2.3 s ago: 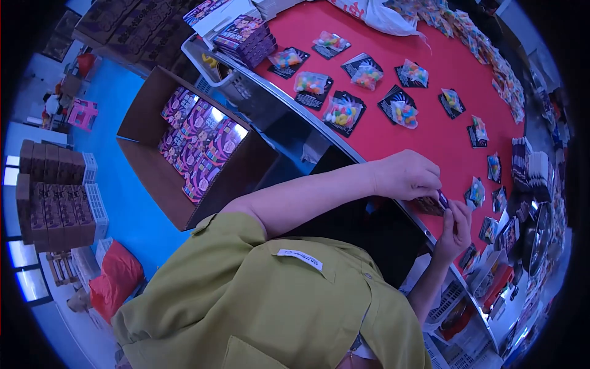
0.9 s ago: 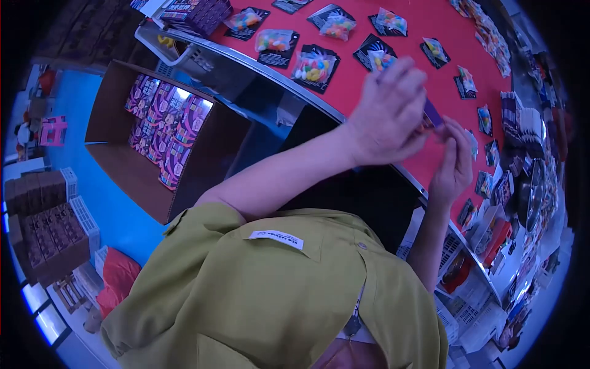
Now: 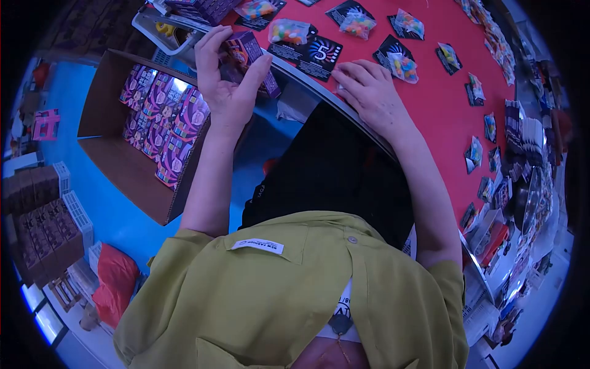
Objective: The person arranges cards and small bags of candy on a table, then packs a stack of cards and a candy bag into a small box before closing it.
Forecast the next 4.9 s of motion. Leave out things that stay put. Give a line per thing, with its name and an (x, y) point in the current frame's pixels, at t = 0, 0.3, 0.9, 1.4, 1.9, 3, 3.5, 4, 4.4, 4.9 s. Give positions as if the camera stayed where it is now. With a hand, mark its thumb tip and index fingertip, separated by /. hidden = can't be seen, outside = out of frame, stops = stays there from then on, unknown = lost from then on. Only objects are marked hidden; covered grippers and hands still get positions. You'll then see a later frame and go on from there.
purple printed small box: (249, 65) (232, 69) (256, 72) (265, 73) (270, 76) (235, 76) (217, 79) (206, 87) (196, 86) (209, 45)
black card with number 5: (319, 57) (314, 55) (375, 101) (381, 103) (381, 103) hidden hidden hidden hidden hidden
stack of black cards: (291, 42) (291, 42) (291, 42) (291, 42) (291, 42) (291, 42) (291, 42) (303, 57) (355, 90) (355, 90)
clear bag of colorful candy: (257, 8) (257, 8) (257, 8) (257, 8) (257, 8) (257, 8) (257, 8) (257, 8) (257, 8) (280, 25)
stack of black cards: (260, 15) (260, 15) (260, 15) (260, 15) (260, 15) (260, 15) (260, 15) (260, 15) (260, 15) (270, 33)
left hand: (267, 58)/(231, 29) (250, 63)/(216, 38) (274, 66)/(239, 34) (282, 66)/(251, 34) (288, 71)/(258, 36) (255, 72)/(222, 43) (233, 72)/(199, 50) (221, 82)/(189, 62) (211, 80)/(179, 62) (230, 45)/(206, 17)
right hand: (347, 91)/(341, 73) (328, 72)/(329, 51) (390, 127)/(388, 104) (402, 135)/(421, 113) (399, 134)/(419, 112) (371, 106)/(375, 97) (323, 54)/(319, 43) (300, 66)/(297, 52) (296, 42)/(293, 22) (265, 38)/(262, 19)

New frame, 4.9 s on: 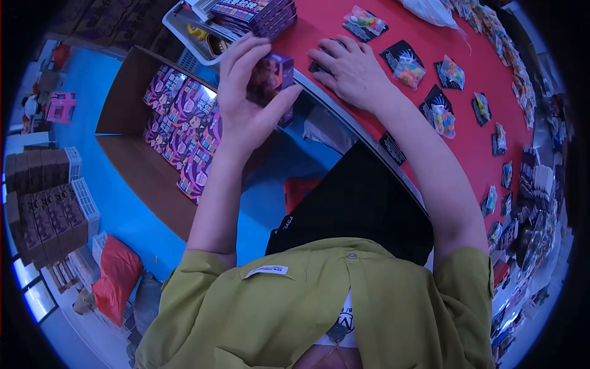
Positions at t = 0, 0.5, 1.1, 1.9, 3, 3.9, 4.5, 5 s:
purple printed small box: (272, 83) (297, 36) (281, 36) (332, 54) stops
purple printed small box: hidden hidden (513, 234) (506, 234) (465, 240) (457, 253) (466, 255) (483, 248)
clear bag of colorful candy: (336, 62) (364, 97) (362, 88) stops
stack of black cards: (321, 65) (372, 98) stops
left hand: (294, 87)/(272, 49) (326, 37)/(327, 26) (294, 24)/(297, 19) (412, 72)/(438, 61) (463, 252)/(469, 237) (473, 235)/(473, 228) (477, 235)/(480, 226) (484, 238)/(489, 239)
right hand: (318, 72)/(315, 49) (383, 127)/(389, 93) (502, 239)/(512, 231) (510, 224)/(517, 228) (483, 230)/(498, 221) (477, 255)/(480, 243) (456, 261)/(470, 254) (485, 261)/(490, 248)

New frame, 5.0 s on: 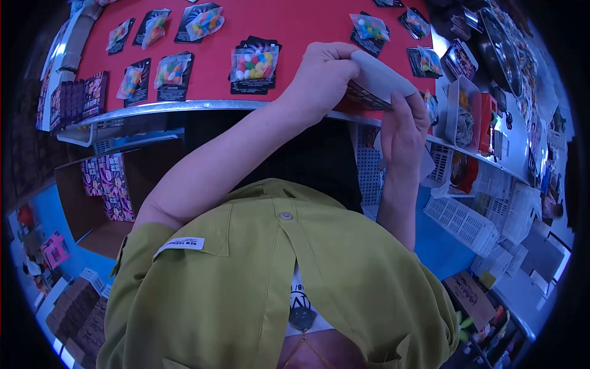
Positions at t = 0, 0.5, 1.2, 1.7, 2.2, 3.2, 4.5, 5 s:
purple printed small box: (378, 83) (373, 93) (360, 95) (202, 75) (175, 72) (192, 121) (229, 78) hidden
clear bag of colorful candy: (254, 65) (254, 65) (254, 65) (251, 70) (249, 75) (238, 22) hidden hidden
stack of black cards: (254, 66) (254, 66) (254, 66) (254, 68) (253, 70) (242, 34) hidden hidden
left hand: (359, 69)/(375, 64) (358, 91)/(370, 70) (363, 80)/(367, 74) (198, 55)/(244, 44) (200, 70)/(203, 48) (208, 91)/(254, 85) (241, 54)/(261, 38) (255, 80)/(260, 58)
right hand: (400, 98)/(396, 75) (382, 103)/(387, 86) (378, 105)/(384, 89) (299, 92)/(305, 62) (248, 71)/(266, 36) (248, 15)/outside (309, 56)/(298, 34) (292, 74)/(287, 61)

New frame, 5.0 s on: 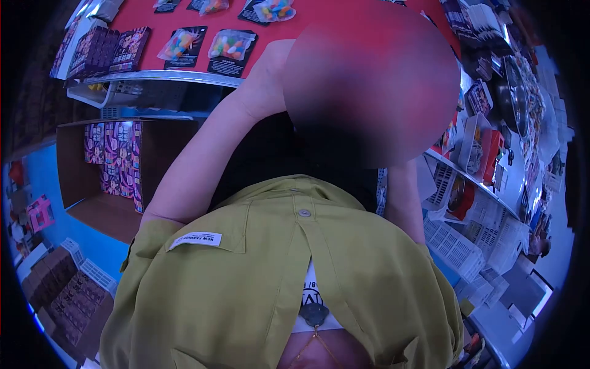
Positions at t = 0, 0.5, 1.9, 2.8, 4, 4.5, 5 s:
purple printed small box: hidden hidden hidden (470, 70) (358, 92) (350, 118) (354, 115)
left hand: (338, 78)/(349, 61) (329, 87)/(342, 65) (136, 38)/(135, 28) (341, 41)/outside (355, 69)/(328, 40) (358, 76)/(352, 78) (345, 69)/(346, 57)
right hand: (367, 83)/(369, 71) (365, 91)/(365, 78) (478, 93)/(488, 93) (468, 75)/(486, 69) (371, 115)/(394, 77) (388, 101)/(381, 96) (359, 125)/(372, 102)

